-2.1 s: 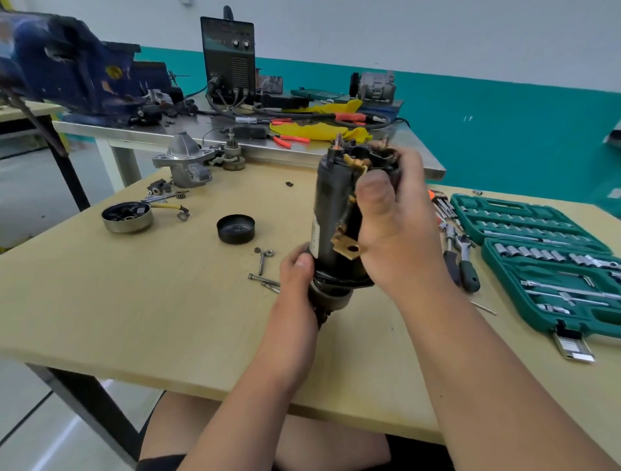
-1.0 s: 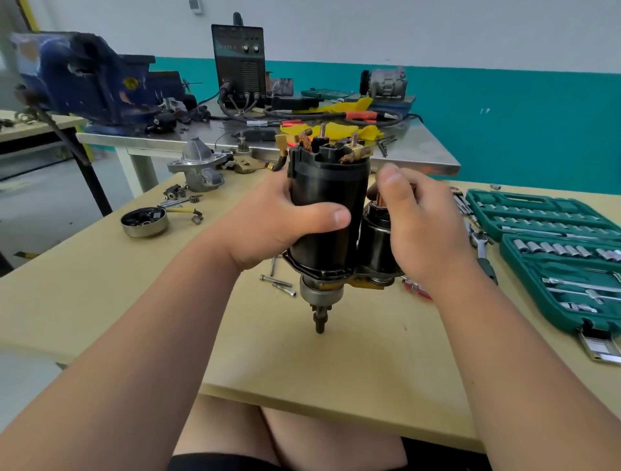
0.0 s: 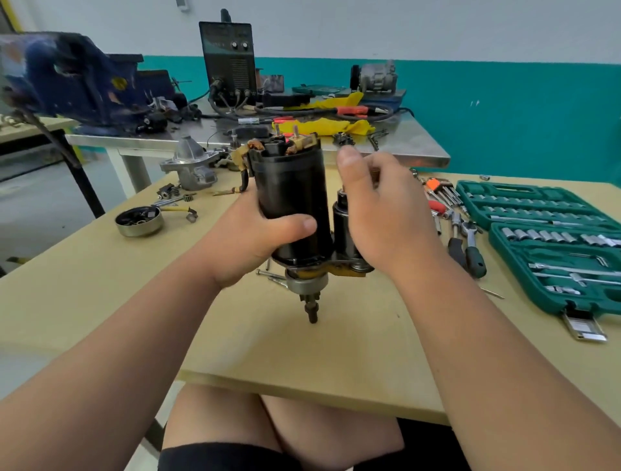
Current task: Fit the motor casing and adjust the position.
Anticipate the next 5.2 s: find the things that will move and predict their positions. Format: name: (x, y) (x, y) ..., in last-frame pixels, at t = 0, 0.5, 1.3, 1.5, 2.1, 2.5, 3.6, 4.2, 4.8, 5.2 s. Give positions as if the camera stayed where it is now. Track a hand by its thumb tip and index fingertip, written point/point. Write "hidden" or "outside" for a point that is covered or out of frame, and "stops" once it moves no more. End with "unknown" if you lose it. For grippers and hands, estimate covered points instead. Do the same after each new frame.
black cylindrical motor casing: (293, 199) (300, 186) (320, 188) (319, 183) (307, 202) (309, 204) (310, 190) (306, 214) (309, 230) (305, 233)
starter drive assembly with solenoid: (335, 264) (338, 249) (347, 253) (349, 254) (353, 251) (359, 258) (337, 247) (323, 270) (312, 291) (324, 284)
left hand: (319, 231)/(317, 192) (322, 201)/(319, 184) (337, 194)/(339, 181) (334, 195)/(343, 181) (331, 233)/(339, 185) (333, 199)/(344, 183) (294, 158)/(329, 181) (313, 202)/(318, 214) (319, 219)/(319, 238) (314, 216)/(314, 240)
right hand: (343, 146)/(345, 176) (336, 175)/(338, 182) (366, 195)/(357, 185) (368, 194)/(359, 185) (361, 212)/(354, 192) (366, 221)/(358, 203) (358, 178)/(344, 178) (325, 235)/(321, 222) (316, 266)/(322, 262) (337, 251)/(356, 216)

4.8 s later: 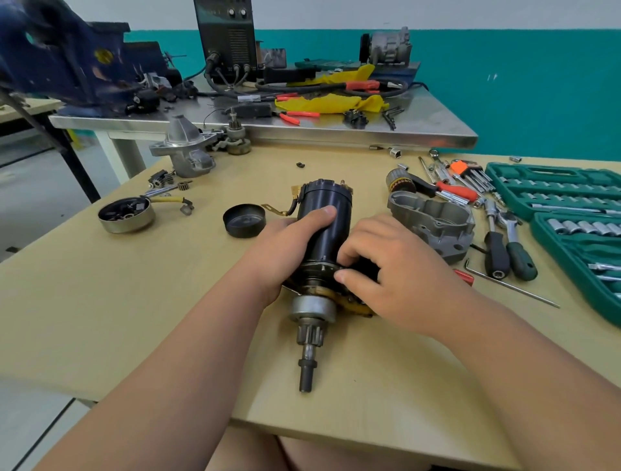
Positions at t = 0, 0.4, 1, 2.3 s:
black cylindrical motor casing: (324, 225) (320, 229) (342, 177) (340, 194)
starter drive assembly with solenoid: (330, 301) (343, 291) (414, 224) (426, 217)
left hand: (337, 213)/(335, 234) (331, 210)/(329, 236) (355, 162)/(349, 160) (359, 199)/(369, 175)
right hand: (335, 272)/(342, 266) (360, 252)/(380, 207) (406, 220)/(423, 142) (413, 219)/(415, 157)

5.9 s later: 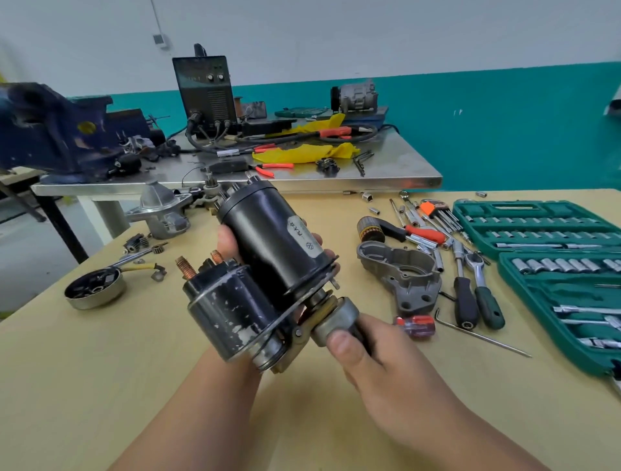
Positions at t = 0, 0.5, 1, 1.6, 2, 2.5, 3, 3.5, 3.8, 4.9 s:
black cylindrical motor casing: hidden (287, 263) (287, 284) (295, 290) (321, 302) (329, 300) (331, 302) (329, 328) (326, 334) (340, 313)
starter drive assembly with solenoid: (272, 325) (314, 334) (327, 339) (335, 342) (339, 361) (347, 364) (357, 368) (358, 388) (360, 392) (384, 379)
right hand: (330, 336)/(331, 352) (364, 310)/(390, 346) (360, 328)/(384, 335) (379, 302)/(383, 351) (339, 382)/(364, 290) (361, 380)/(362, 278) (365, 350)/(366, 282) (362, 346)/(358, 293) (365, 364)/(356, 300) (392, 383)/(378, 291)

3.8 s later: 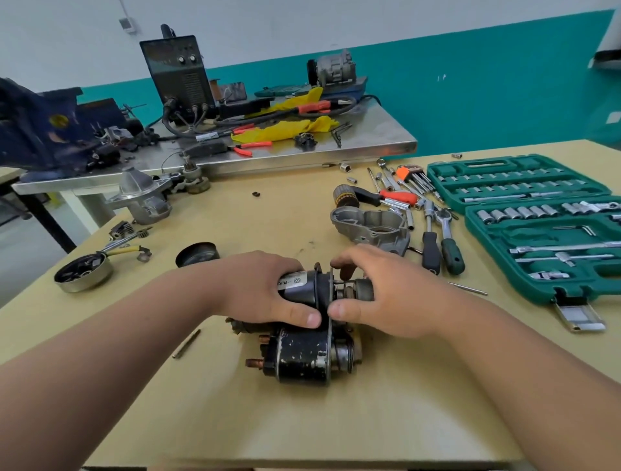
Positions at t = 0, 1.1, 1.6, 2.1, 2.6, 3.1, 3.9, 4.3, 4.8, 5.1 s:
black cylindrical motor casing: (296, 288) (301, 264) (332, 269) (277, 217) (297, 229) (289, 260) (285, 248) (275, 276) (295, 285) (284, 282)
starter drive assembly with solenoid: (328, 335) (345, 319) (342, 327) (340, 313) (336, 326) (347, 317) (343, 311) (335, 313) (346, 313) (343, 312)
left hand: (324, 319)/(302, 293) (306, 313)/(297, 226) (316, 304)/(322, 231) (284, 219)/(295, 192) (340, 277)/(266, 155) (266, 209)/(314, 225) (321, 316)/(321, 198) (277, 316)/(315, 247) (314, 314)/(319, 277) (311, 299)/(321, 273)
right hand: (325, 306)/(324, 257) (350, 320)/(339, 244) (348, 313)/(340, 246) (349, 299)/(343, 249) (346, 307)/(346, 250) (344, 311)/(345, 247) (349, 320)/(343, 235) (344, 334)/(351, 237) (345, 334)/(339, 237) (340, 323)/(340, 228)

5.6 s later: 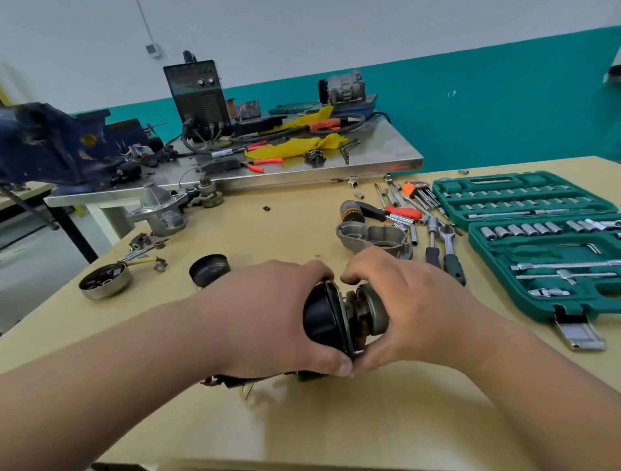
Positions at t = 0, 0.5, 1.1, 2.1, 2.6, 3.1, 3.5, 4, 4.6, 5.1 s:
black cylindrical motor casing: (320, 319) (344, 345) (310, 333) (291, 345) (286, 339) (310, 354) (317, 357) (330, 306) (321, 256) (316, 258)
starter drive assembly with solenoid: (361, 316) (373, 346) (354, 328) (341, 342) (341, 339) (351, 346) (350, 345) (369, 307) (355, 276) (357, 276)
left hand: (358, 378)/(343, 288) (326, 391)/(325, 311) (317, 362)/(334, 285) (300, 367)/(298, 302) (300, 354)/(296, 295) (325, 370)/(315, 304) (334, 367)/(318, 304) (357, 346)/(358, 263) (362, 261)/(361, 225) (350, 268)/(352, 239)
right hand: (341, 369)/(342, 273) (343, 404)/(329, 299) (329, 366)/(320, 297) (330, 399)/(329, 295) (327, 397)/(327, 295) (328, 405)/(325, 301) (321, 401)/(320, 298) (338, 268)/(340, 265) (374, 264)/(379, 253) (415, 240)/(405, 240)

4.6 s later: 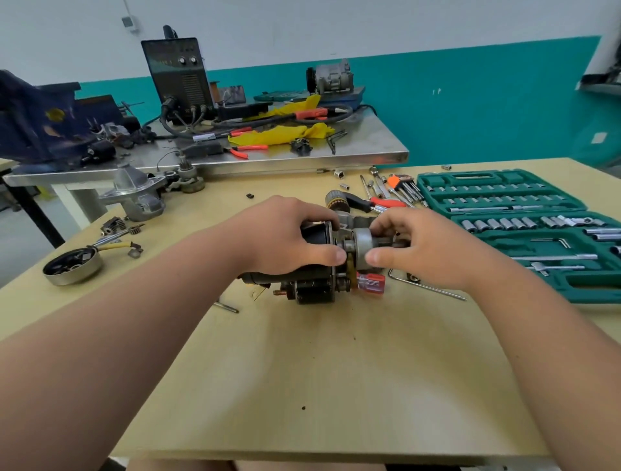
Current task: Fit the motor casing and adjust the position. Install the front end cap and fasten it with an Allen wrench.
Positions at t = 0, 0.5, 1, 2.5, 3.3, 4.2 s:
black cylindrical motor casing: (306, 243) (301, 245) (239, 268) (295, 288) (305, 294) (290, 270)
starter drive assembly with solenoid: (340, 264) (342, 264) (288, 231) (319, 227) (343, 244) (315, 224)
grey cast metal front end cap: (357, 222) (357, 222) (357, 222) (357, 222) (369, 196) (333, 158)
left hand: (348, 249)/(348, 213) (336, 255)/(339, 226) (252, 223)/(266, 211) (269, 229)/(291, 225) (276, 227)/(315, 218) (325, 285)/(293, 231)
right hand: (360, 252)/(365, 241) (400, 229)/(390, 229) (273, 267)/(284, 224) (348, 189)/(354, 150) (375, 205)/(375, 212) (353, 151)/(349, 181)

